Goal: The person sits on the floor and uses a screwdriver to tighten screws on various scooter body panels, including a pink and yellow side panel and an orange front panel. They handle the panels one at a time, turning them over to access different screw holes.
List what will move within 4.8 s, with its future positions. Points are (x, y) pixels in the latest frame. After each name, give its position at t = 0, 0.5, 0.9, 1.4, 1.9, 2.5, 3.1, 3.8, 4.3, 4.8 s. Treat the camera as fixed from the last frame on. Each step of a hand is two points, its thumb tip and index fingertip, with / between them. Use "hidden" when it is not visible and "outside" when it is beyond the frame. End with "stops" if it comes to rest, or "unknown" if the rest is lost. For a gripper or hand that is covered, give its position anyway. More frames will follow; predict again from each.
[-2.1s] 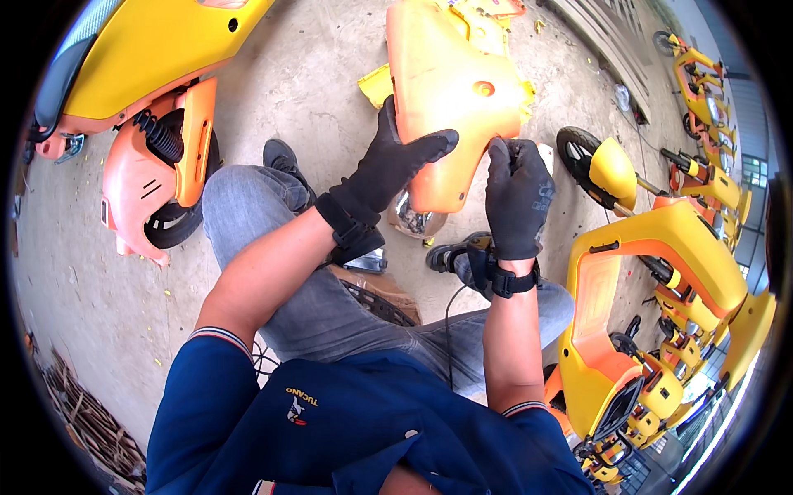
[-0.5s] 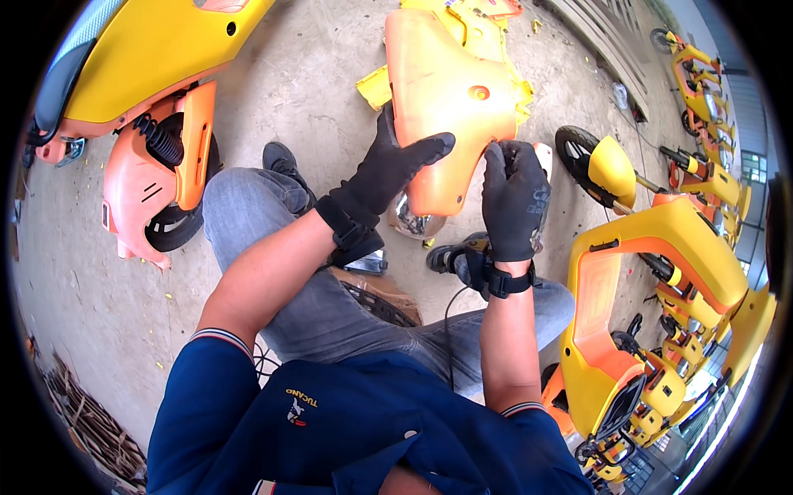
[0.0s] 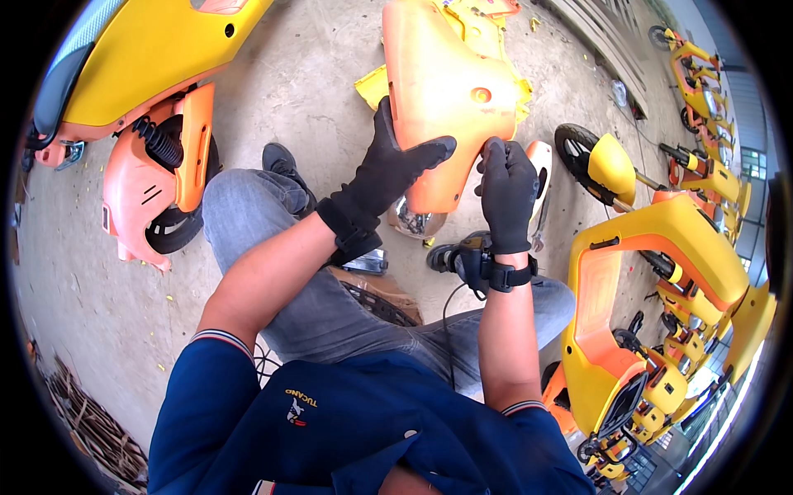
dark-handled screwdriver: hidden hidden (514, 169) (505, 160) (506, 159) (504, 152) (497, 148) stops
left hand: (451, 145)/(421, 97) (438, 128)/(432, 101) (440, 128)/(435, 102) (443, 132)/(433, 102) (442, 132)/(429, 101) (443, 136)/(417, 102) (441, 137)/(413, 103) (440, 137)/(415, 106) (445, 143)/(411, 104) (444, 143)/(412, 106)
right hand: (490, 145)/(485, 157) (493, 182)/(487, 163) (504, 174)/(514, 156) (495, 163)/(511, 153) (496, 159)/(511, 152) (497, 157)/(511, 150) (500, 159)/(510, 154) (495, 157)/(507, 153) (496, 161)/(507, 155) (497, 159)/(502, 163)

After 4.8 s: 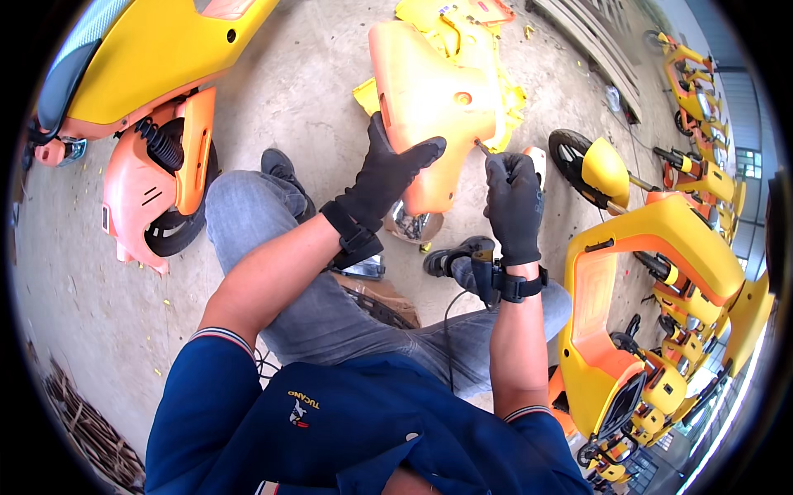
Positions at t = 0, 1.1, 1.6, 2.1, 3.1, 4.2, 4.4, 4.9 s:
dark-handled screwdriver: (489, 155) (498, 158) (494, 153) (498, 157) (492, 155) (498, 157) (499, 154) (504, 171)
right hand: (493, 161)/(497, 166) (494, 165)/(506, 152) (495, 160)/(509, 145) (495, 158)/(510, 148) (491, 164)/(502, 163) (494, 164)/(501, 153) (498, 156)/(506, 152) (511, 156)/(482, 165)

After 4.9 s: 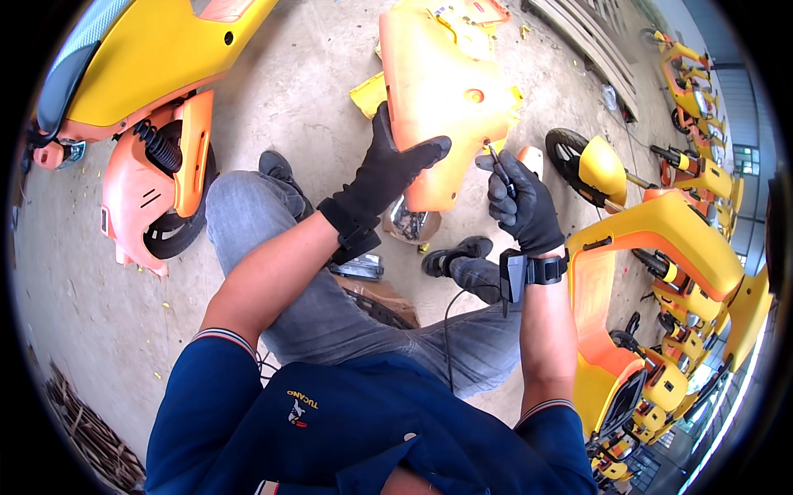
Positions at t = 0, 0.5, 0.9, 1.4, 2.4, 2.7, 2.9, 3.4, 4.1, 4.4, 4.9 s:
orange and yellow scooter panel: (441, 104) (448, 101) (437, 104) (436, 106) (448, 108) (447, 111) (447, 109) (446, 108) (416, 91) (410, 95) (398, 105)
dark-handled screwdriver: (501, 170) (495, 157) (502, 153) (496, 155) hidden hidden hidden hidden hidden hidden hidden
left hand: (447, 145)/(414, 101) (453, 153)/(417, 95) (445, 143)/(410, 103) (442, 143)/(412, 106) (449, 152)/(419, 96) (447, 149)/(417, 103) (449, 147)/(418, 101) (447, 144)/(417, 101) (407, 105)/(403, 93) (400, 105)/(399, 92) (376, 149)/(368, 110)
right hand: (507, 155)/(479, 164) (487, 164)/(498, 156) (521, 145)/(499, 152) (496, 157)/(498, 152) (487, 151)/(483, 166) (483, 154)/(482, 166) (484, 154)/(479, 166) (479, 156)/(477, 169) (436, 208)/(435, 218) (424, 214)/(423, 223) (412, 218)/(409, 224)

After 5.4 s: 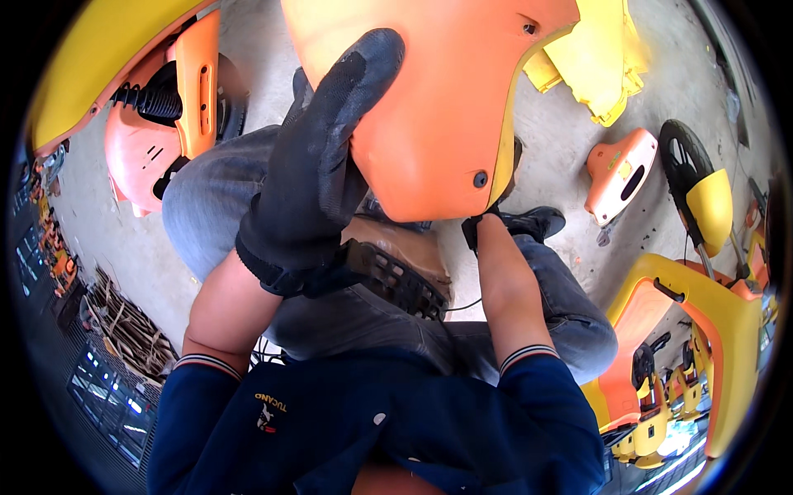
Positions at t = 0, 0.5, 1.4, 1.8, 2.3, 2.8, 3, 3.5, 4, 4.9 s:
orange and yellow scooter panel: (436, 49) (435, 51) (509, 63) (530, 75) (543, 89) (552, 91) (555, 96) (554, 102) (556, 103) (539, 101)
left hand: (364, 125)/(351, 50) (381, 130)/(371, 51) (498, 145)/(475, 59) (514, 164)/(476, 56) (527, 183)/(495, 64) (528, 191)/(488, 53) (526, 195)/(486, 56) (525, 177)/(496, 66) (530, 200)/(493, 65) (519, 162)/(525, 88)
right hand: (470, 170)/(477, 170) (474, 166)/(477, 167) (595, 219)/(601, 212) (583, 215)/(592, 207) (599, 206)/(606, 207) (602, 206)/(612, 207) (605, 210)/(614, 212) (598, 216)/(609, 213) (604, 221)/(608, 215) (614, 234)/(631, 205)

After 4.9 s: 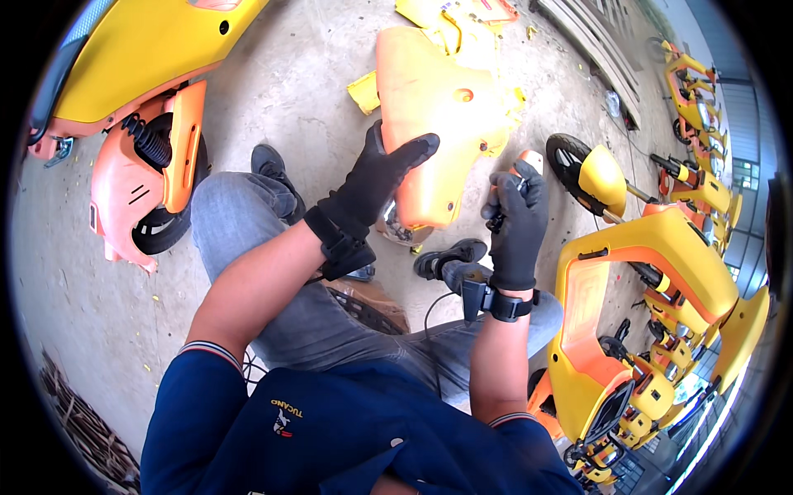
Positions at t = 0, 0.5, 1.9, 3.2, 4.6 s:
dark-handled screwdriver: (517, 177) (478, 240) (503, 175) (497, 175) (488, 172)
left hand: (433, 141)/(430, 118) (431, 138)/(426, 118) (437, 143)/(427, 117) (440, 147)/(412, 107) (443, 160)/(410, 111)
right hand: (503, 181)/(510, 168) (472, 232)/(474, 218) (492, 182)/(507, 171) (487, 178)/(493, 176) (493, 176)/(490, 187)

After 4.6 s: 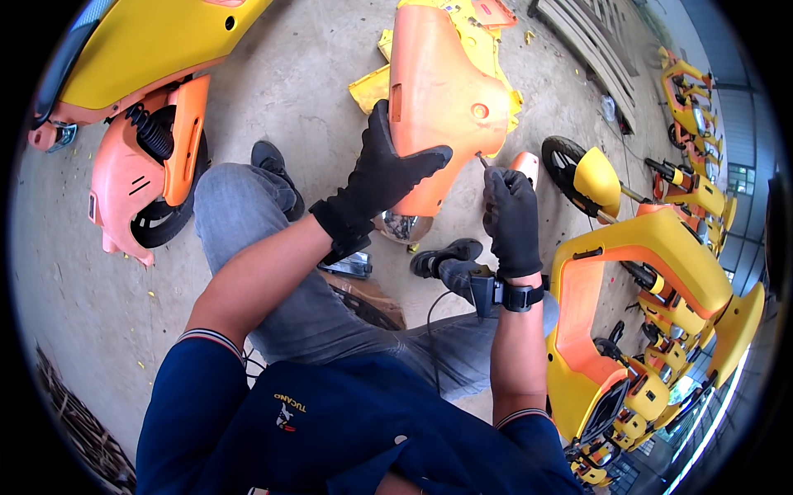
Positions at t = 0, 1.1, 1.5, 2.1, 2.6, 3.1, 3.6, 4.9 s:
orange and yellow scooter panel: (444, 111) (471, 126) (486, 148) (485, 149) (458, 172) (458, 181) (456, 186) (441, 122)
dark-handled screwdriver: (487, 168) (540, 191) hidden hidden hidden hidden hidden hidden
left hand: (445, 155)/(412, 108) (448, 164)/(445, 116) (454, 199)/(447, 119) (432, 138)/(417, 88) (444, 145)/(418, 155) (439, 156)/(430, 171) (439, 161)/(427, 180) (408, 115)/(405, 134)
right hand: (491, 172)/(488, 183) (554, 187)/(546, 176) (567, 178)/(538, 173) (518, 188)/(511, 188) (487, 205)/(495, 219) (494, 207)/(500, 217) (491, 210)/(501, 218) (455, 211)/(450, 210)

